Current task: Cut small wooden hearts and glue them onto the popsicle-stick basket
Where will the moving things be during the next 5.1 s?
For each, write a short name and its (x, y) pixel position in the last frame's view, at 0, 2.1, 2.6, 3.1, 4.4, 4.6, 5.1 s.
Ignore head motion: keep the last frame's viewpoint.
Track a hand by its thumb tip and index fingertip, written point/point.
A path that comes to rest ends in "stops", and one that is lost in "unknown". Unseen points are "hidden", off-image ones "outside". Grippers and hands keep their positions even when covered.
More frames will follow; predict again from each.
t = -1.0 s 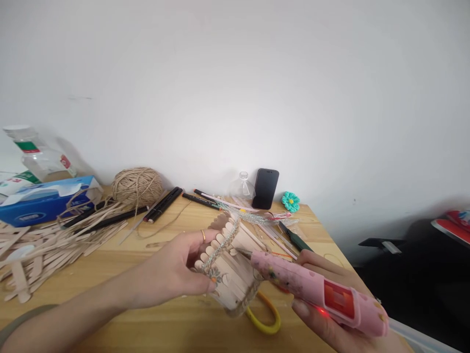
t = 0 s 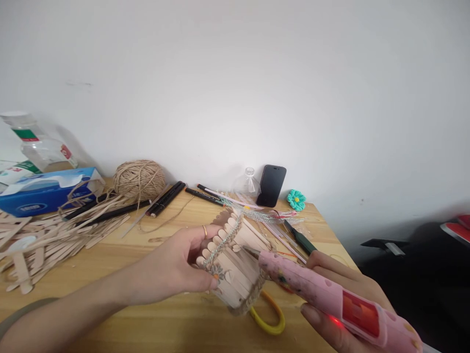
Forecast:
popsicle-stick basket with twine trim: (233, 261) hidden (200, 202) (184, 206) (173, 207) stops
pink hot glue gun: hidden (358, 242) (348, 242) (338, 242) stops

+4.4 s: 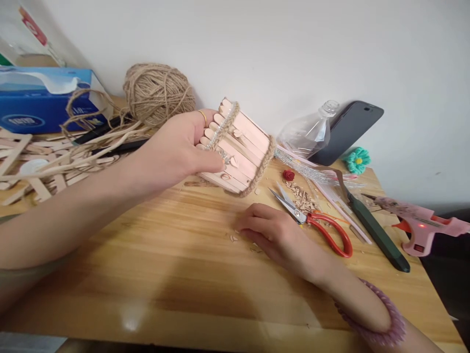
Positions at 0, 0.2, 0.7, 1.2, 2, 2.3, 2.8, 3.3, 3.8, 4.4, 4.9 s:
popsicle-stick basket with twine trim: (237, 147) (237, 148) (236, 149) (244, 161) (261, 206) (267, 215) (277, 227) (276, 229) (274, 227) (278, 225) (275, 202)
tiny wooden heart piece: hidden hidden hidden (284, 206) (297, 189) (291, 195) (287, 191) (281, 190) (286, 196) (281, 192) (266, 194)
left hand: (224, 161)/(248, 139) (224, 161)/(249, 136) (222, 166)/(251, 140) (235, 178)/(250, 147) (246, 221)/(280, 179) (247, 233)/(287, 187) (246, 246)/(297, 201) (243, 254)/(310, 200) (248, 249)/(307, 201) (254, 256)/(323, 198) (278, 213)/(286, 168)
right hand: (246, 229)/(234, 235) (241, 228)/(233, 235) (244, 227)/(240, 235) (286, 207)/(288, 211) (307, 186)/(305, 197) (320, 192)/(295, 206) (325, 183)/(290, 198) (323, 176)/(308, 199) (330, 172)/(316, 215) (384, 166)/(356, 175) (286, 212)/(309, 157)

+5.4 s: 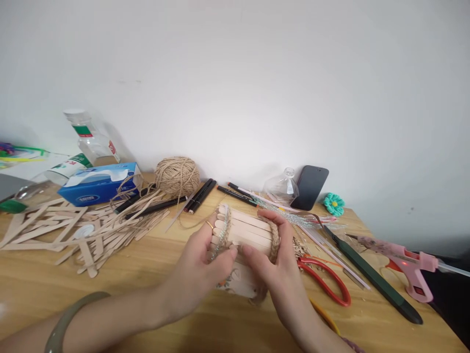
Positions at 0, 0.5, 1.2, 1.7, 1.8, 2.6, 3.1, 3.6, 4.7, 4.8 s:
popsicle-stick basket with twine trim: (245, 247) (244, 247) (243, 249) (243, 248) (243, 248) (211, 211) (211, 211) (211, 210) (224, 230) (229, 241)
tiny wooden heart piece: hidden hidden hidden hidden hidden (207, 199) (208, 201) (208, 199) (222, 218) (227, 227)
tiny wooden heart piece: hidden hidden hidden hidden hidden (230, 287) (230, 287) (228, 287) (264, 228) (255, 226)
left hand: (243, 244)/(242, 219) (238, 244)/(241, 216) (235, 235)/(242, 213) (235, 234)/(241, 215) (234, 236)/(242, 218) (206, 201)/(198, 204) (207, 200)/(202, 204) (207, 198)/(201, 203) (224, 223)/(224, 217) (227, 234)/(227, 226)
right hand: (245, 241)/(261, 215) (244, 243)/(261, 214) (245, 243)/(259, 214) (243, 242)/(259, 214) (245, 241)/(258, 216) (255, 285)/(244, 295) (257, 260)/(255, 274) (236, 285)/(238, 297) (269, 228)/(271, 234) (259, 225)/(258, 232)

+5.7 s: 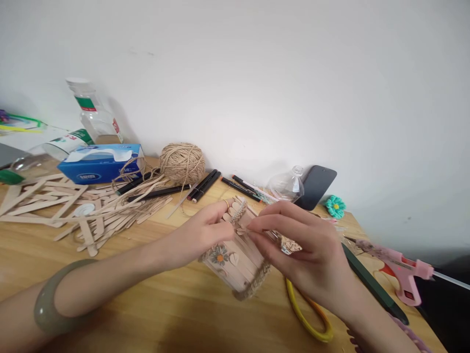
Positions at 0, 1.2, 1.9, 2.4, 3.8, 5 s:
popsicle-stick basket with twine trim: (238, 248) (238, 248) (238, 250) (241, 252) (244, 250) (251, 251)
tiny wooden heart piece: (246, 228) (242, 228) (245, 232) (248, 235) stops
left hand: (241, 232)/(249, 226) (240, 233)/(238, 229) (238, 241)/(245, 235) (245, 243)/(252, 235) (248, 231)/(247, 231) (256, 231)/(255, 224)
right hand: (256, 231)/(247, 234) (256, 231)/(243, 232) (258, 230)/(244, 237) (260, 237)/(247, 242) (261, 253)/(249, 246) (327, 237)/(315, 241)

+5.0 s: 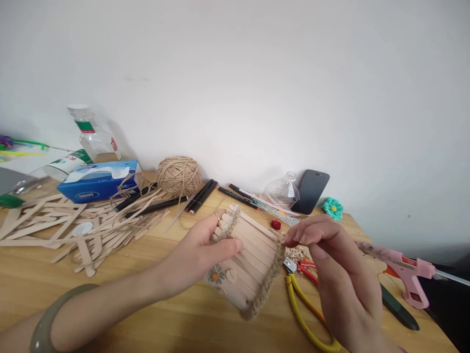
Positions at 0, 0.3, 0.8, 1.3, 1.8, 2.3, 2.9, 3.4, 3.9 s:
popsicle-stick basket with twine trim: (244, 261) (243, 261) (234, 264) (235, 266) (243, 264) (233, 251) (267, 258) (297, 269) (322, 286)
pink hot glue gun: (402, 267) (402, 267) (402, 267) (402, 267) (402, 267) (402, 267) (410, 271) (447, 300) outside
tiny wooden heart piece: (238, 247) (237, 247) hidden hidden hidden (227, 232) (260, 244) (289, 253) (316, 271)
left hand: (247, 240)/(247, 233) (242, 224)/(253, 223) (239, 220)/(247, 232) (244, 239)/(246, 242) (247, 242)/(241, 237) (231, 220)/(234, 213) (266, 276)/(255, 224) (291, 296)/(297, 237) (321, 318)/(324, 252)
right hand: (314, 242)/(303, 247) (288, 250)/(276, 246) (248, 253)/(237, 252) (251, 248)/(246, 265) (325, 238)/(345, 235) (405, 276)/(384, 273) (398, 282)/(405, 282) unknown

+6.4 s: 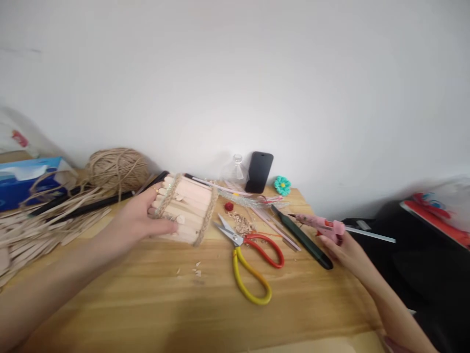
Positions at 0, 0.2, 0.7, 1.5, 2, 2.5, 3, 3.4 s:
popsicle-stick basket with twine trim: (185, 209) (177, 206) (167, 205) (162, 206) (159, 205) (160, 208) (163, 221) (160, 227)
tiny wooden heart piece: (180, 197) (171, 194) (162, 194) (157, 196) (155, 196) (158, 200) (161, 210) hidden
tiny wooden heart piece: hidden hidden (193, 272) (193, 272) (194, 270) (204, 255) (176, 219) (167, 212)
left hand: (184, 222)/(183, 188) (174, 218)/(177, 186) (159, 220)/(169, 186) (154, 221)/(167, 190) (150, 220)/(164, 187) (153, 226)/(166, 195) (152, 240)/(173, 208) (150, 247)/(172, 214)
right hand: (320, 237)/(321, 233) (340, 246)/(337, 241) (227, 255)/(218, 257) (204, 265)/(198, 274) (203, 270)/(198, 278) (206, 256)/(200, 255) (179, 223)/(175, 220) (168, 215)/(165, 210)

